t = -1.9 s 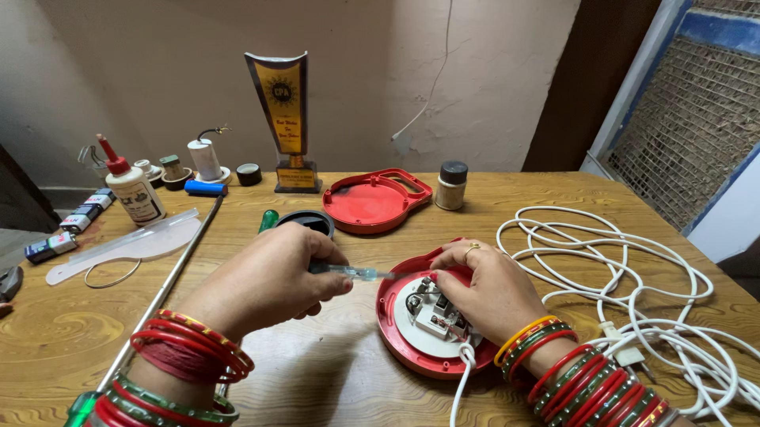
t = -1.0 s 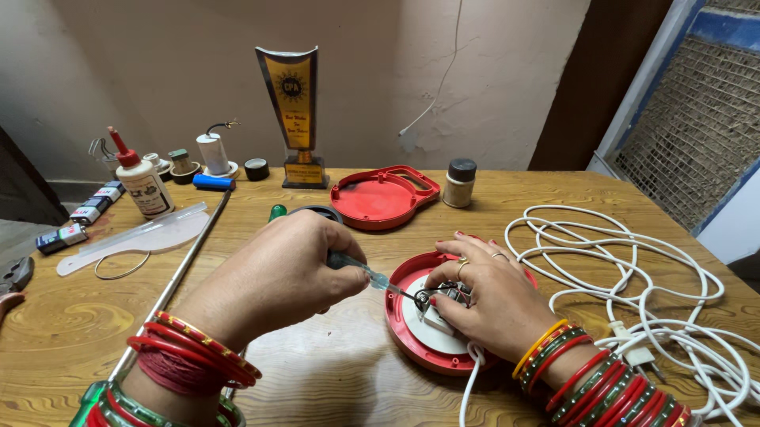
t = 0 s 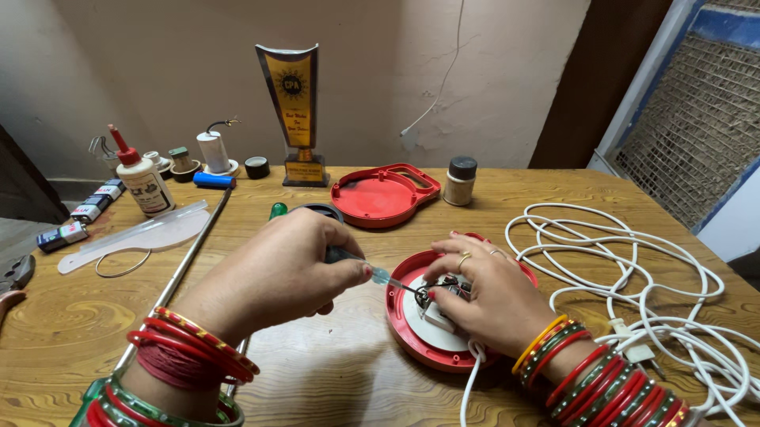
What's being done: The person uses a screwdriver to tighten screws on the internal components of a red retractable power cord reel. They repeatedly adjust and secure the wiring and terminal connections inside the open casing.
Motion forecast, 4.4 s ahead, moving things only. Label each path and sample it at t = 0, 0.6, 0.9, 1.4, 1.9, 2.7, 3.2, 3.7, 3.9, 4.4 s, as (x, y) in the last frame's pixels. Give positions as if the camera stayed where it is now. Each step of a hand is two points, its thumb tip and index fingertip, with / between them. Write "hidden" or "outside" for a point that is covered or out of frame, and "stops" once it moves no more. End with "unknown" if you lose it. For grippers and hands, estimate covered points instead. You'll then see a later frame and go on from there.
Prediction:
clear-handled tester screwdriver: (375, 274) (389, 272) (401, 279) (406, 281) (417, 286) hidden hidden hidden hidden (410, 312)
open red cord reel with white terminal hub: (448, 308) (450, 309) (450, 309) (451, 309) (454, 309) (460, 306) (462, 306) (463, 306) (455, 305) (454, 306)
left hand: (374, 270)/(354, 280) (388, 268)/(371, 273) (398, 274)/(379, 281) (403, 278)/(385, 281) (420, 287)/(390, 283) (442, 296)/(410, 317) (439, 299)/(410, 316) (440, 324)/(412, 341) (418, 352)/(408, 359) (403, 329)/(370, 331)
right hand: (436, 293)/(431, 278) (473, 278)/(461, 258) (471, 284)/(464, 260) (469, 285)/(465, 266) (466, 285)/(465, 270) (468, 285)/(462, 273) (470, 285)/(461, 272) (469, 285)/(461, 272) (471, 286)/(462, 272) (464, 286)/(461, 271)

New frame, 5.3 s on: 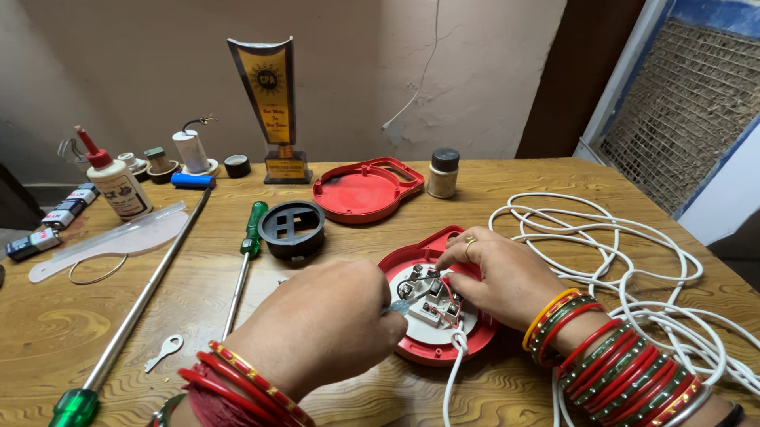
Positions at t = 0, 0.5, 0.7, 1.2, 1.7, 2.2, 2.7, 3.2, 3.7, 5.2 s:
clear-handled tester screwdriver: (398, 307) (407, 306) (408, 306) (408, 311) (391, 299) (408, 225) (498, 189) (485, 213) (486, 218) (470, 236)
left hand: (395, 322)/(358, 328) (403, 322)/(368, 331) (404, 328)/(372, 332) (405, 340)/(375, 338) (391, 313)/(366, 309) (409, 223)/(397, 207) (391, 224)/(385, 219) (390, 269)/(389, 265) (388, 275)/(386, 269) (386, 273)/(390, 261)
right hand: (450, 279)/(440, 263) (450, 278)/(443, 265) (450, 278)/(441, 265) (446, 276)/(443, 264) (449, 278)/(442, 262) (440, 246)/(430, 185) (498, 187)/(507, 170) (484, 207)/(492, 194) (479, 212)/(489, 202) (472, 224)/(486, 204)

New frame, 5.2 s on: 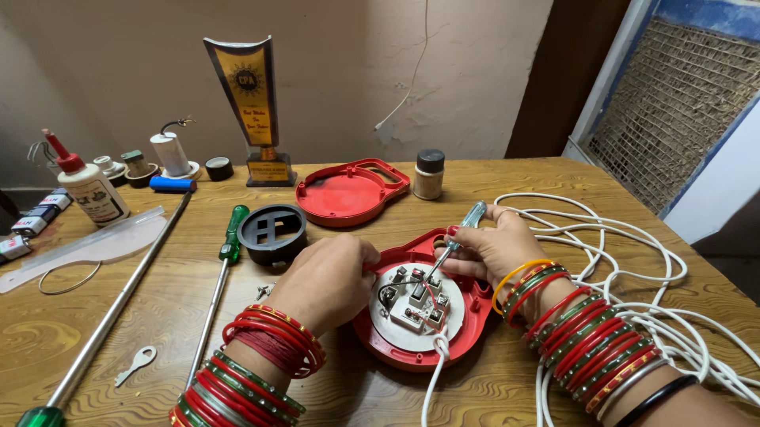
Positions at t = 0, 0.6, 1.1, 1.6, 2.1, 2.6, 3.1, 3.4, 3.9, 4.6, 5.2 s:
clear-handled tester screwdriver: (456, 241) (457, 240) (458, 239) (457, 235) (452, 239) (459, 232) (456, 235) (458, 233) (469, 226) (473, 224) (468, 226)
left hand: (369, 280)/(374, 267) (389, 285)/(375, 252) (402, 336)/(400, 251) (399, 328)/(397, 260) (399, 334)/(394, 264) (401, 336)/(394, 267) (401, 334)/(396, 266) (402, 334)/(396, 266) (403, 338)/(400, 265) (406, 297)/(407, 289) (406, 297)/(406, 293)
right hand: (457, 229)/(471, 209) (456, 230)/(474, 209) (455, 230)/(471, 208) (453, 229)/(468, 209) (446, 233)/(465, 209) (456, 223)/(480, 197) (453, 226)/(471, 205) (456, 226)/(475, 202) (466, 216)/(490, 193) (471, 214)/(498, 187) (465, 216)/(489, 188)

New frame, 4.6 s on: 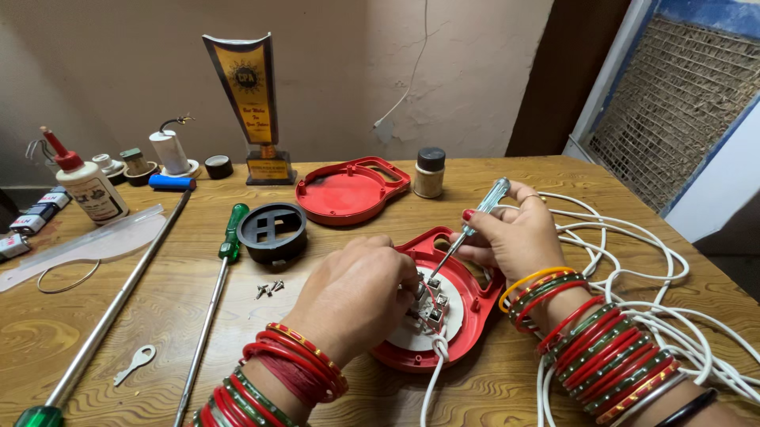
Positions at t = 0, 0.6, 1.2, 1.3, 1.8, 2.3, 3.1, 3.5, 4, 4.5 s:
clear-handled tester screwdriver: (473, 222) (467, 224) (454, 237) (453, 238) (456, 238) (457, 238) (454, 240) (453, 241) (450, 242) (467, 233)
right hand: (470, 212)/(498, 185) (465, 214)/(488, 186) (452, 230)/(476, 196) (450, 231)/(473, 194) (454, 229)/(479, 199) (453, 229)/(480, 197) (456, 228)/(469, 203) (453, 228)/(466, 200) (454, 224)/(461, 202) (475, 215)/(487, 194)

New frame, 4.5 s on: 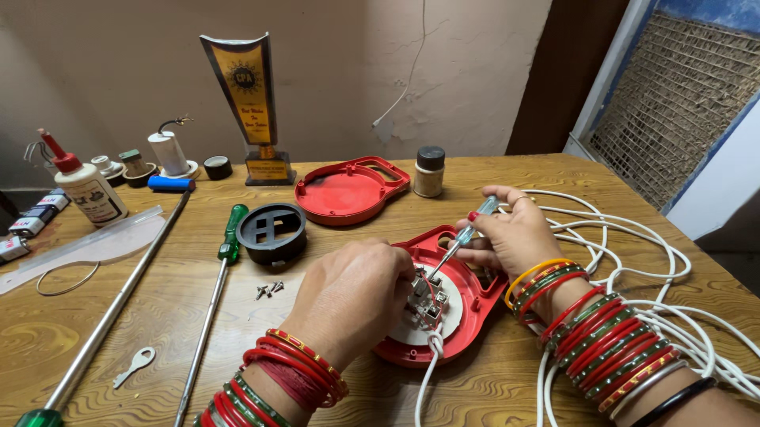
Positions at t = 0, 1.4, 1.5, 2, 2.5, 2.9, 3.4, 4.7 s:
clear-handled tester screwdriver: (467, 232) (359, 190) (351, 191) (384, 211) (394, 223) (387, 222) (392, 227) (402, 237)
left hand: (406, 287)/(399, 286) (360, 186)/(318, 111) (346, 184)/(285, 101) (382, 193)/(365, 149) (393, 209)/(378, 161) (384, 206)/(370, 159) (391, 216)/(379, 166) (396, 227)/(397, 183)
right hand: (475, 215)/(486, 193) (463, 225)/(455, 206) (464, 241)/(458, 224) (471, 262)/(457, 232) (450, 263)/(430, 249) (446, 262)/(432, 249) (443, 279)/(432, 271) (441, 284)/(430, 277)

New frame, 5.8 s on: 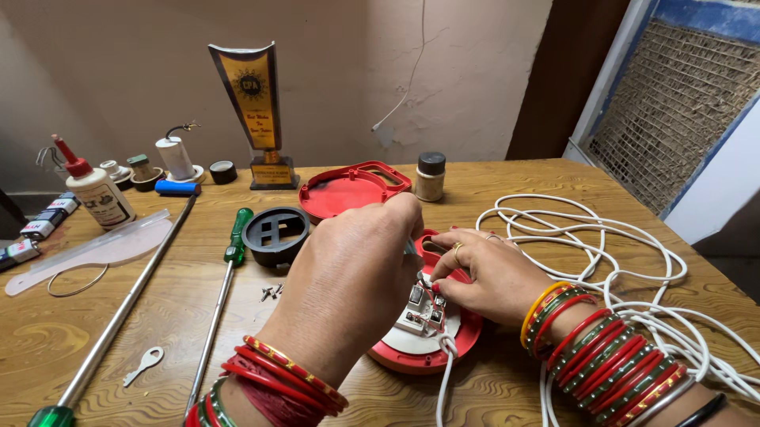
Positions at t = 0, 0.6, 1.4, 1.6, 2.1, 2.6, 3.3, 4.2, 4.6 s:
clear-handled tester screwdriver: (411, 250) hidden hidden hidden hidden hidden hidden (388, 278) (397, 277)
open red cord reel with white terminal hub: (420, 306) (426, 308) (431, 307) (435, 308) (444, 307) (416, 297) (425, 305) (421, 299) (421, 299)
left hand: (406, 252)/(402, 228) (415, 267)/(405, 253) (417, 281)/(413, 269) (418, 280)/(418, 270) (432, 309)/(445, 286) (413, 334)/(418, 320) (426, 266)/(415, 256) (400, 285)/(385, 269) (406, 285)/(394, 268)
right hand: (439, 289)/(433, 281) (439, 288)/(437, 281) (434, 286)/(438, 286) (439, 285)/(434, 282) (436, 286)/(429, 264) (437, 284)/(435, 280) stops

